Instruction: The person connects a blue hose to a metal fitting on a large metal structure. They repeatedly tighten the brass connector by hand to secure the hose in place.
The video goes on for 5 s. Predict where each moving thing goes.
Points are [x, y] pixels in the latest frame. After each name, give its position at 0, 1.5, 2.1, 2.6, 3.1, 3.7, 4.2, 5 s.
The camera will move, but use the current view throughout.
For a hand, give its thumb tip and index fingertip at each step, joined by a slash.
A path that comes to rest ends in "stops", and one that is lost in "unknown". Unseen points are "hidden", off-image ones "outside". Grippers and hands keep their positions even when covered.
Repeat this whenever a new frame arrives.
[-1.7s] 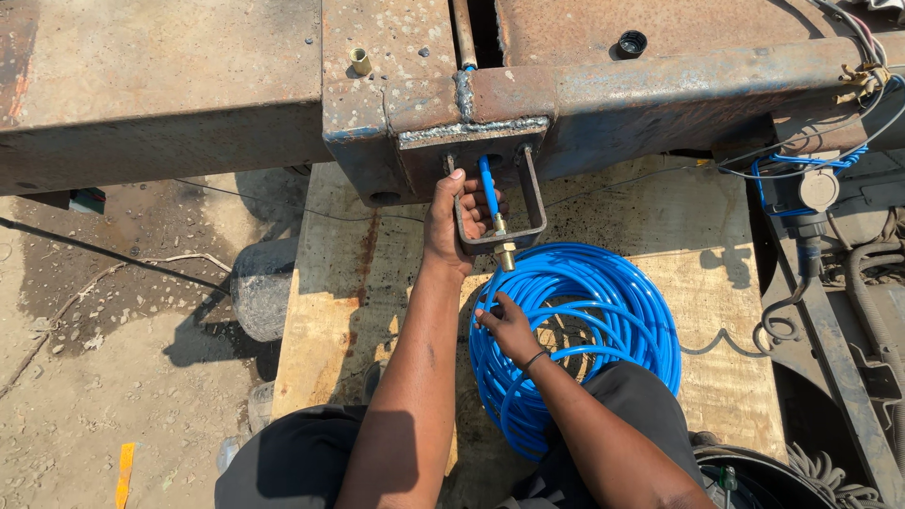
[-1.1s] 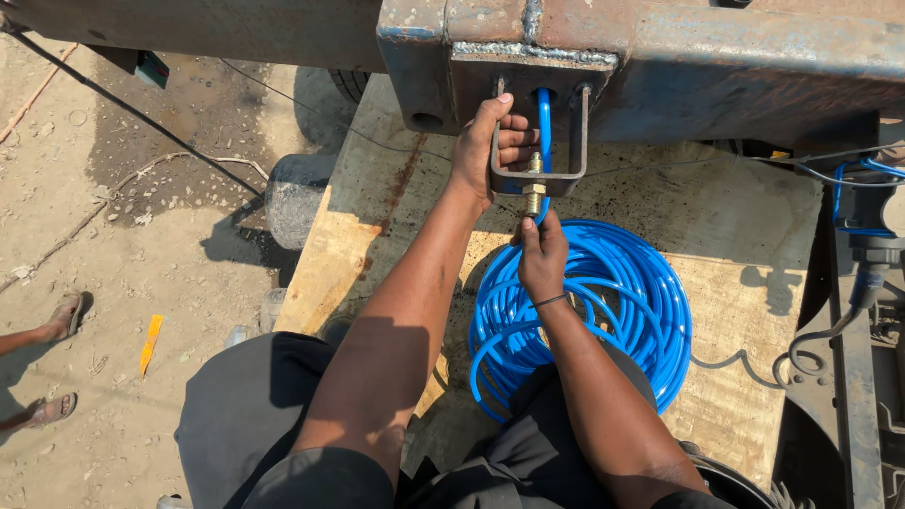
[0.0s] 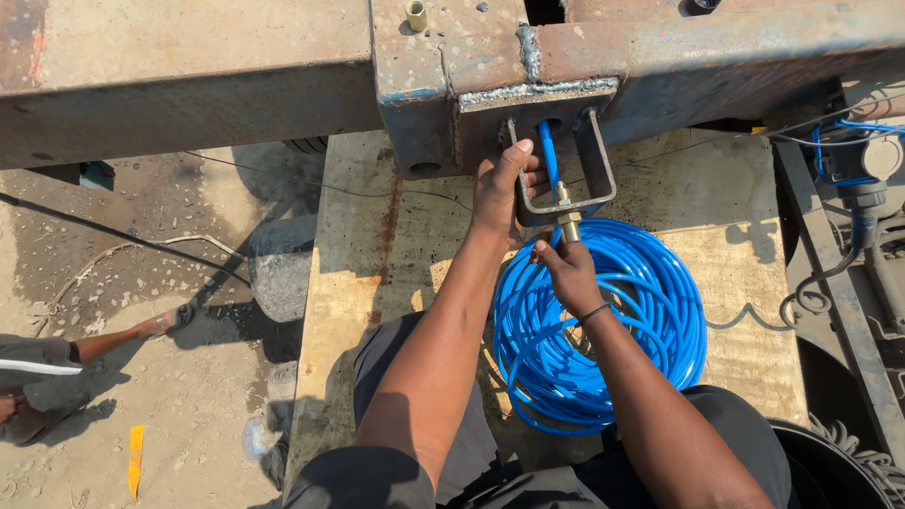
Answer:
coiled blue hose: [600, 320] [581, 278] [603, 276] [601, 289] [586, 287] [575, 288] [578, 296] [587, 296]
left hand: [523, 144]/[541, 163] [518, 143]/[543, 148] [515, 143]/[534, 148] [504, 153]/[522, 151] [507, 149]/[537, 152] [511, 143]/[546, 151] [512, 148]/[544, 161] [509, 150]/[544, 159]
right hand: [539, 242]/[537, 241] [554, 268]/[563, 273] [591, 263]/[593, 275] [577, 224]/[573, 234] [547, 247]/[559, 244] [534, 230]/[542, 235] [573, 235]/[579, 234] [536, 239]/[546, 246]

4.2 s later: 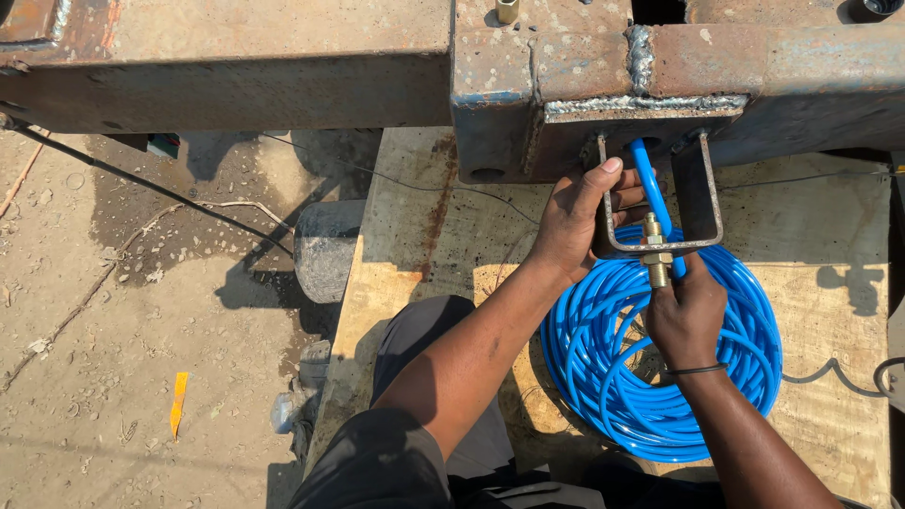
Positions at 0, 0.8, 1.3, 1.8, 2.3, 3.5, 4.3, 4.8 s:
left hand: [611, 166]/[642, 182] [609, 170]/[643, 180] [608, 168]/[642, 179] [609, 172]/[632, 187] [608, 171]/[643, 187] [615, 167]/[628, 203] [620, 159]/[621, 206] [607, 170]/[641, 190]
right hand: [657, 267]/[663, 266] [613, 267]/[622, 275] [645, 294]/[653, 303] [661, 264]/[679, 256] [602, 281]/[614, 277] [660, 296]/[670, 293] [652, 288]/[658, 293] [616, 281]/[632, 287]

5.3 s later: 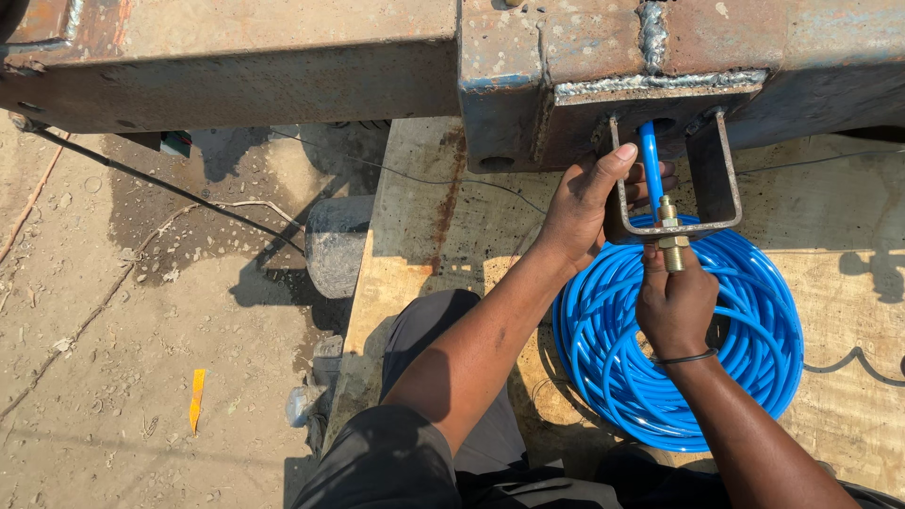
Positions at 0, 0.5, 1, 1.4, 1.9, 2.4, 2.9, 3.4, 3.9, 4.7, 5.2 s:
right hand: [648, 253]/[659, 270] [677, 269]/[676, 277] [642, 257]/[649, 259] [643, 284]/[650, 294] [636, 267]/[637, 272] [669, 239]/[666, 252] [650, 273]/[645, 294] [622, 265]/[625, 276] [656, 257]/[646, 291] [659, 265]/[670, 276] [628, 259]/[638, 252]

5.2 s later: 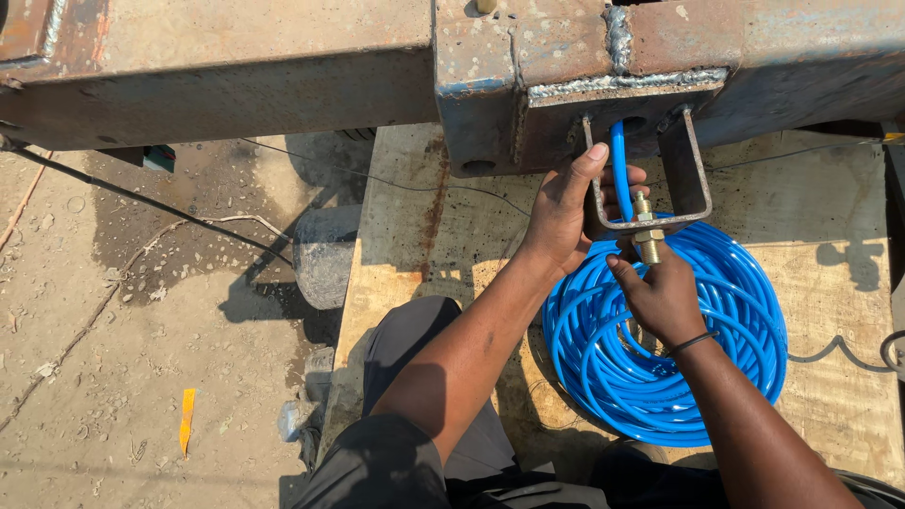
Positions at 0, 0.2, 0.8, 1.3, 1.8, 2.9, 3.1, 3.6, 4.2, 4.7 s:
right hand: [614, 259]/[623, 253] [626, 281]/[626, 274] [618, 268]/[632, 271] [651, 257]/[649, 262] [612, 247]/[627, 250] [613, 266]/[632, 253] [626, 272]/[627, 270] [645, 255]/[648, 254] [627, 268]/[621, 262] [599, 265]/[623, 279]

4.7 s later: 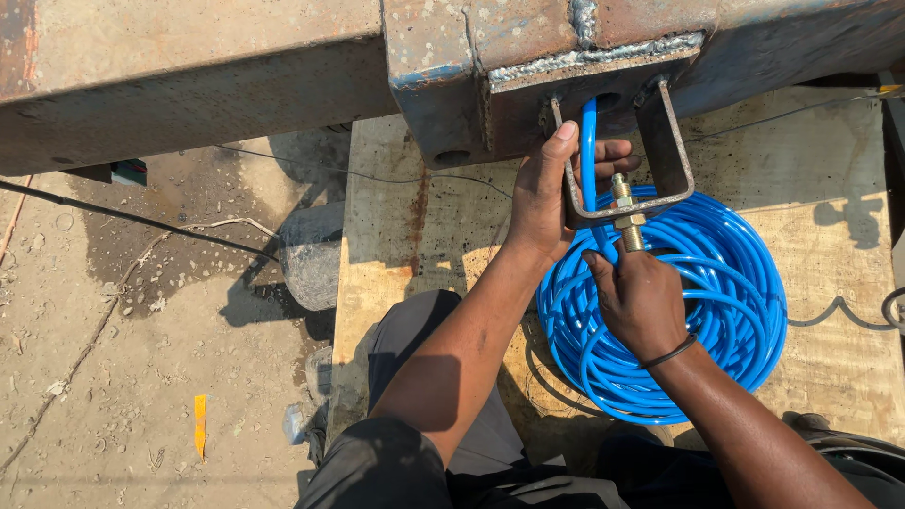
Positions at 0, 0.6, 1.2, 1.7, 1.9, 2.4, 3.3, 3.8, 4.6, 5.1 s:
coiled blue hose: [662, 303] [651, 306] [655, 303] [660, 299] [670, 299] [677, 278] [670, 288] [683, 288] [662, 292] [668, 293]
left hand: [560, 131]/[610, 146] [570, 133]/[607, 153] [562, 130]/[607, 137] [569, 136]/[585, 161] [574, 134]/[586, 166] [571, 129]/[604, 136] [564, 126]/[579, 152] [566, 123]/[579, 154] [556, 134]/[584, 143] [560, 136]/[583, 145]
right hand: [589, 254]/[615, 266] [627, 262]/[620, 273] [627, 250]/[646, 262] [603, 276]/[604, 291] [587, 269]/[597, 293] [614, 330]/[615, 310] [637, 272]/[656, 270] [626, 231]/[640, 213] [634, 268]/[635, 278] [604, 221]/[611, 211]

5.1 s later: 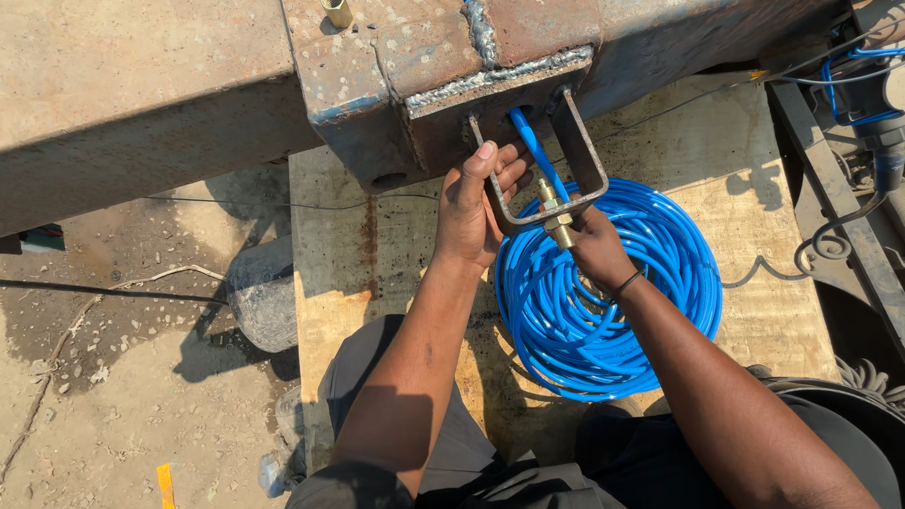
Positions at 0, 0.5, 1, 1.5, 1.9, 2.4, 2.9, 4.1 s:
coiled blue hose: [608, 287] [604, 292] [602, 282] [614, 283] [619, 278] [624, 281] [620, 288] [586, 310]
left hand: [480, 156]/[507, 159] [476, 154]/[497, 176] [481, 158]/[513, 169] [470, 157]/[512, 164] [465, 152]/[515, 161] [442, 147]/[516, 173] [496, 172]/[524, 178] [504, 174]/[531, 172]
right hand: [543, 225]/[548, 214] [533, 285]/[533, 295] [545, 359]/[559, 340] [815, 202]/[840, 196] [657, 239]/[662, 215] [584, 427]/[604, 390] [672, 225]/[664, 225] [559, 285]/[558, 301]

